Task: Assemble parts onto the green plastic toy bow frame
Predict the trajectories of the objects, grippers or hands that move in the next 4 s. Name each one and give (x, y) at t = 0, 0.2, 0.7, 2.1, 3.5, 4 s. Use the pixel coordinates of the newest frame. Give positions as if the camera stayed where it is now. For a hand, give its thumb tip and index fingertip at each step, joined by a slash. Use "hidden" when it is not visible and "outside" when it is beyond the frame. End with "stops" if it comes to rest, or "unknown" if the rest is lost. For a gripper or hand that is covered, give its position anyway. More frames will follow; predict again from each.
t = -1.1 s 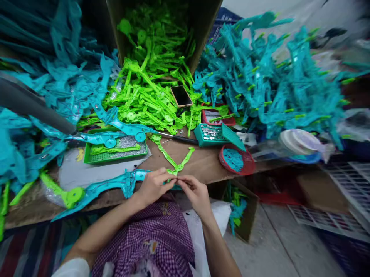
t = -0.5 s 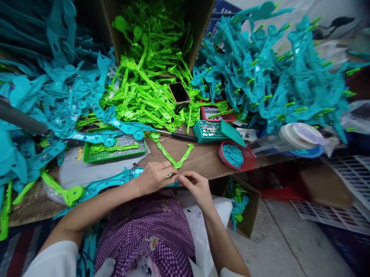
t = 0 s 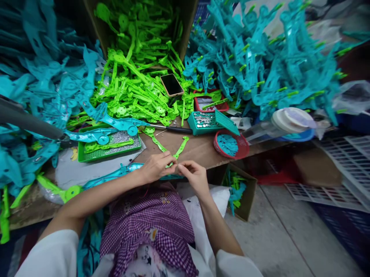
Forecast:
left hand: (176, 165)/(175, 165) (182, 158)/(182, 153) (182, 149)/(183, 145) (181, 151)/(184, 146) (176, 155)/(180, 152) (173, 156)/(177, 156)
right hand: (179, 166)/(178, 168) (186, 157)/(186, 158) (184, 147)/(184, 150) (181, 147)/(183, 147) stops

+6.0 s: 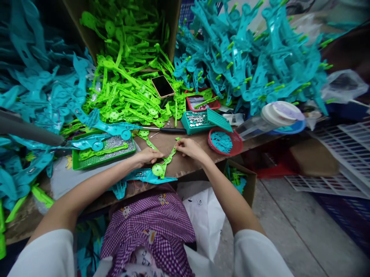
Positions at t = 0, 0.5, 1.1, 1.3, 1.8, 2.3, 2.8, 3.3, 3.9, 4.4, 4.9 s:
left hand: (164, 155)/(164, 159) (163, 160)/(166, 162) (165, 159)/(166, 159) (167, 156)/(169, 158) (168, 158)/(167, 159) (166, 161)/(166, 161) stops
right hand: (175, 148)/(176, 149) (175, 148)/(177, 149) (175, 148)/(177, 149) (176, 148)/(177, 149) (176, 148)/(177, 149) (175, 148)/(177, 150) (175, 149)/(177, 149) (169, 161)/(169, 157) (170, 162)/(168, 156) (176, 158)/(171, 153) (169, 160)/(165, 156)

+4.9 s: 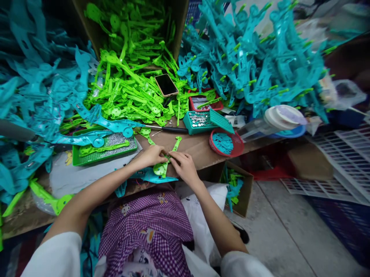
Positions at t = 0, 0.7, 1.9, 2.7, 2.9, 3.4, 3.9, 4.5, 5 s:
teal plastic toy bow frame: (121, 185) (118, 178) (116, 178) (115, 179) (117, 184) (118, 184) (118, 185) (119, 181) (118, 180)
left hand: (166, 159)/(167, 154) (151, 175)/(161, 171) (147, 171)/(156, 168) (146, 168)/(151, 165) (147, 168)/(149, 165) (145, 173)/(147, 169) (146, 170)/(143, 172) (144, 168)/(142, 171) (142, 166)/(145, 173)
right hand: (171, 158)/(166, 154) (168, 159)/(166, 156) (166, 161)/(165, 156) (149, 152)/(146, 153) (150, 169)/(148, 168) (149, 173)/(148, 173) stops

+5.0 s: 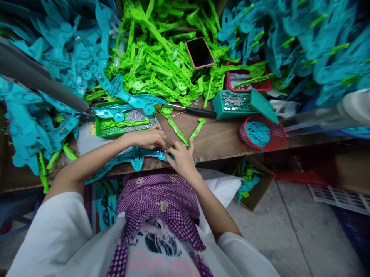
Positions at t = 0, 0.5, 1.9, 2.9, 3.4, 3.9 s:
left hand: (160, 146)/(163, 153) (155, 143)/(161, 153) (158, 153)/(156, 153) (185, 143)/(186, 136) (182, 146)/(183, 137) (158, 175)/(166, 171)
right hand: (166, 153)/(166, 155) (167, 152)/(166, 155) (170, 150)/(166, 147) (201, 137)/(196, 127) (203, 137)/(199, 128) (166, 92)/(163, 93)

